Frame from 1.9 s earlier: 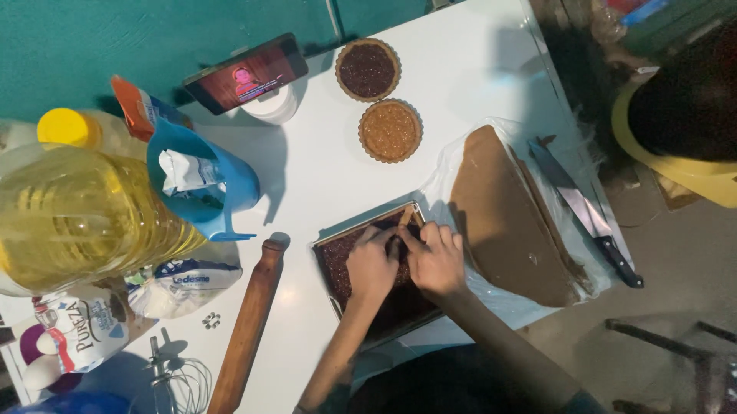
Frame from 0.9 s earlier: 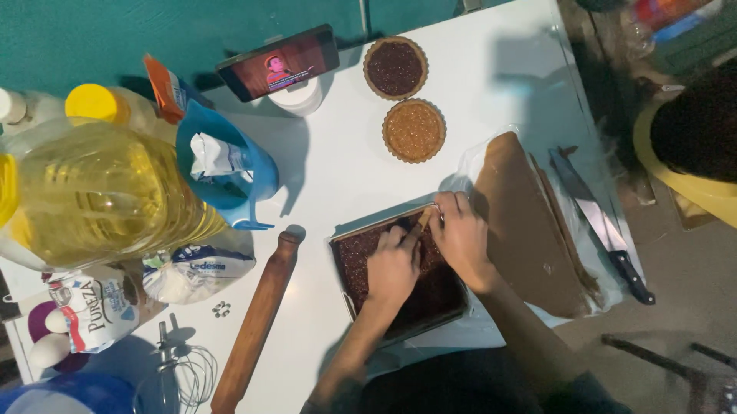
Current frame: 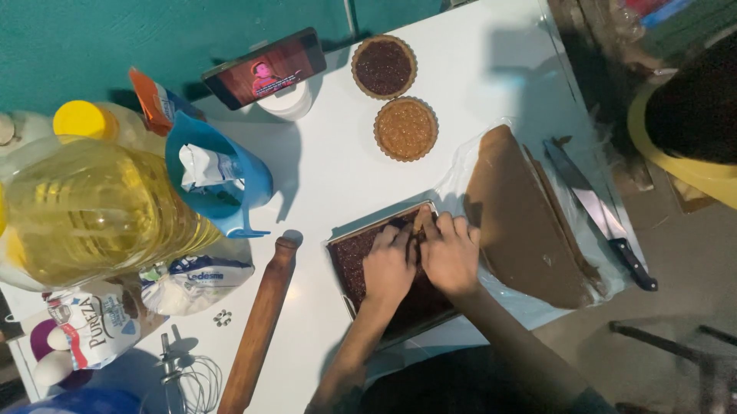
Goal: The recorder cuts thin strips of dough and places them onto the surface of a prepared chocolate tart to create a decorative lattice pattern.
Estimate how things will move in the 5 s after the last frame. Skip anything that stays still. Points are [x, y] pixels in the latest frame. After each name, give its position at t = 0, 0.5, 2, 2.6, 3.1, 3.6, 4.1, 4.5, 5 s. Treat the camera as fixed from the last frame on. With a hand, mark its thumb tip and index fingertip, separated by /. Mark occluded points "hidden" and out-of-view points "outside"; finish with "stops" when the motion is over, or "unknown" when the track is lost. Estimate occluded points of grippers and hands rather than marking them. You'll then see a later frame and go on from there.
long thin dough strip: [416, 231] [417, 232] [419, 227] [418, 232] [410, 247] [412, 254] [404, 266] [404, 276] [406, 263]
left hand: [412, 243]/[409, 225] [414, 244]/[411, 226] [412, 244]/[412, 230] [407, 244]/[408, 228] [398, 250]/[397, 233] [399, 252]/[401, 233] [394, 264]/[412, 242] [393, 262]/[411, 238] [402, 250]/[415, 232]
right hand: [424, 244]/[426, 207] [427, 243]/[428, 207] [426, 259]/[421, 228] [426, 252]/[423, 220] [428, 244]/[426, 212] [427, 262]/[421, 232] [424, 283]/[415, 255] [423, 289]/[419, 257] [427, 265]/[426, 234]

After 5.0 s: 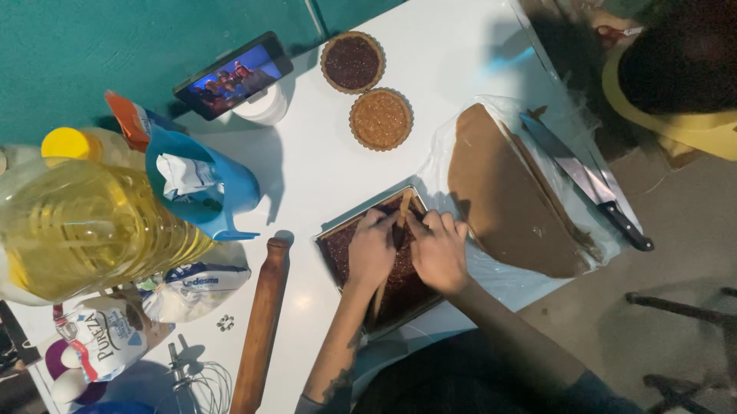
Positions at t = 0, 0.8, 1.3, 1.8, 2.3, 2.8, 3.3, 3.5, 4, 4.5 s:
black-handled kitchen knife: [586, 182] [586, 182] [586, 182] [586, 182] [586, 182] [586, 182] [586, 182] [586, 182] [569, 185] [604, 183]
long thin dough strip: [394, 244] [394, 247] [398, 261] stops
short rectangular dough piece: hidden hidden [458, 226] [458, 226] [458, 226] [474, 237] [492, 250] [527, 232] [483, 150] [489, 155]
left hand: [387, 231]/[398, 212] [385, 233]/[392, 214] [350, 266]/[351, 245] [355, 288]/[350, 268] [422, 294]/[412, 274] [477, 305]/[467, 285] [535, 266]/[519, 243] [548, 243]/[541, 236] [507, 153]/[499, 148] [513, 162]/[501, 155]
right hand: [414, 243]/[408, 212] [412, 246]/[401, 213] [413, 263]/[397, 233] [458, 287]/[443, 261] [500, 251]/[493, 229] [479, 245]/[485, 243] [528, 251]/[520, 243] [567, 233]/[554, 224] [600, 240]/[615, 211] [639, 216]/[632, 195]

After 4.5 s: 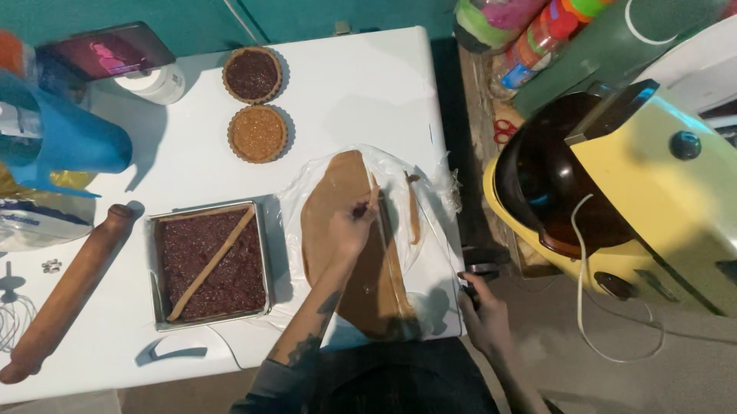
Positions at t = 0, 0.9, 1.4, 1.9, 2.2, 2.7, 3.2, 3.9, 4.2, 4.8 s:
black-handled kitchen knife: [446, 253] [472, 278] [466, 275] [482, 269] [472, 273] [474, 276] [481, 279] [473, 284] [457, 264] [456, 278]
short rectangular dough piece: [374, 195] hidden hidden hidden hidden hidden hidden [404, 183] stops
small dough scrap: [413, 177] [449, 190] [436, 195] [400, 180] [397, 175] hidden hidden [415, 189] stops
left hand: [374, 207]/[369, 198] [405, 194]/[394, 184] [419, 193]/[416, 183] [402, 182]/[401, 183] [403, 195]/[403, 190] [402, 195]/[398, 174] [417, 192]/[405, 165] [324, 307]/[318, 286] [337, 334]/[337, 307] [330, 339]/[330, 308]
right hand: [460, 294]/[465, 273] [499, 313]/[482, 312] [493, 315]/[482, 329] [495, 310]/[488, 322] [490, 315]/[484, 329] [492, 322]/[483, 331] [498, 323]/[488, 324] [449, 327]/[462, 324] [431, 307]/[450, 293] [450, 318]/[461, 303]

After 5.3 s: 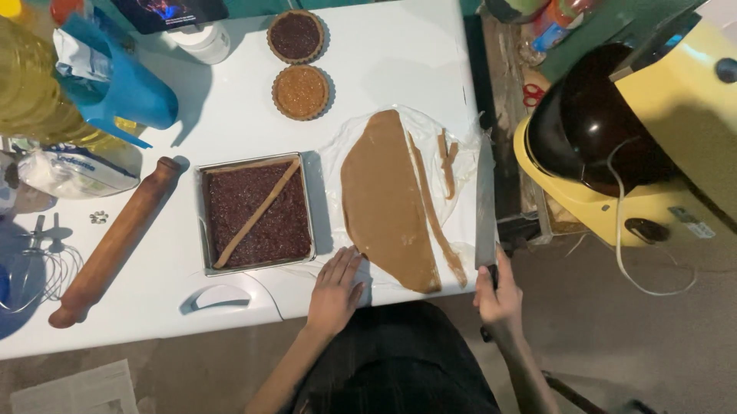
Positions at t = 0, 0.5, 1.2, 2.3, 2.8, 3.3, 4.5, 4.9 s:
black-handled kitchen knife: [485, 230] [410, 178] [394, 160] [396, 156] [395, 162] [394, 167] [395, 156] [399, 145]
left hand: [362, 286]/[357, 255] [368, 187]/[365, 157] [372, 145]/[373, 121] [374, 148]/[374, 119] [373, 148]/[375, 115] [368, 143]/[382, 107] [376, 145]/[370, 113] [378, 145]/[369, 113]
right hand: [483, 269]/[493, 245] [414, 233]/[423, 194] [397, 216]/[402, 181] [396, 220]/[403, 177] [389, 232]/[404, 183] [401, 226]/[399, 189] [391, 223]/[408, 177] [410, 189]/[414, 151]

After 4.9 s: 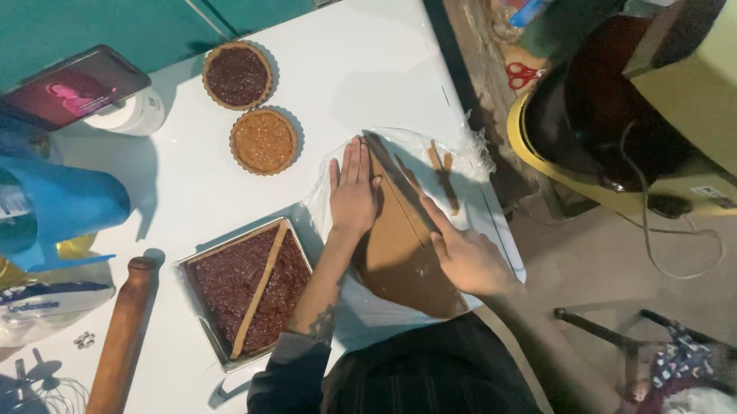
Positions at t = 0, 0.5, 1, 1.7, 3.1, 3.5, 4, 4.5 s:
black-handled kitchen knife: [408, 190] [420, 219] [442, 257] [453, 277] [456, 294] [448, 295] [446, 298] [453, 295]
left hand: [378, 177]/[360, 145] [376, 176]/[359, 143] [376, 175]/[360, 143] [378, 175]/[363, 142] [377, 170]/[366, 133] [474, 235]/[481, 198] [483, 250]/[489, 216] [472, 250]/[480, 214]
right hand: [432, 238]/[427, 192] [449, 287]/[445, 234] [472, 326]/[469, 268] [483, 344]/[480, 297] [479, 361]/[474, 318] [466, 356]/[462, 321] [465, 356]/[459, 321] [468, 352]/[470, 316]

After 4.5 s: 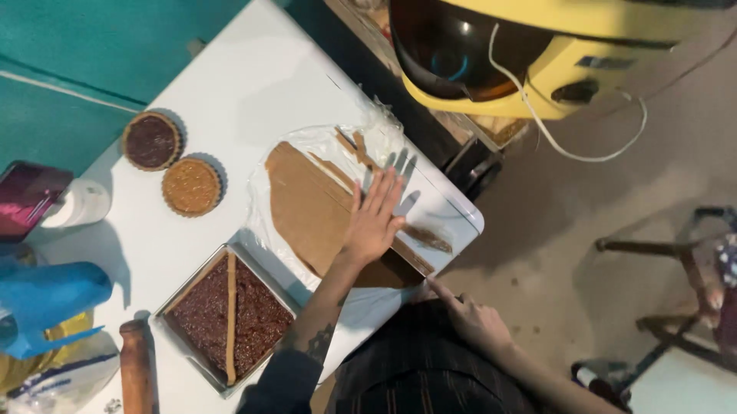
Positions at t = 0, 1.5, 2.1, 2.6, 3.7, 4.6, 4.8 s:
black-handled kitchen knife: [415, 262] [448, 251] [440, 223] [394, 200] [310, 209] stops
left hand: [402, 213]/[394, 176] [335, 299]/[338, 290] [332, 365]/[309, 355] [320, 359]/[300, 344] [251, 165]/[241, 154] [254, 165]/[252, 159] [254, 163]/[252, 158]
right hand: [451, 312]/[436, 277] [481, 296]/[482, 262] [482, 258]/[482, 220] [446, 228]/[427, 200] [269, 157]/[264, 153] [263, 149]/[254, 147] [267, 148]/[256, 147]

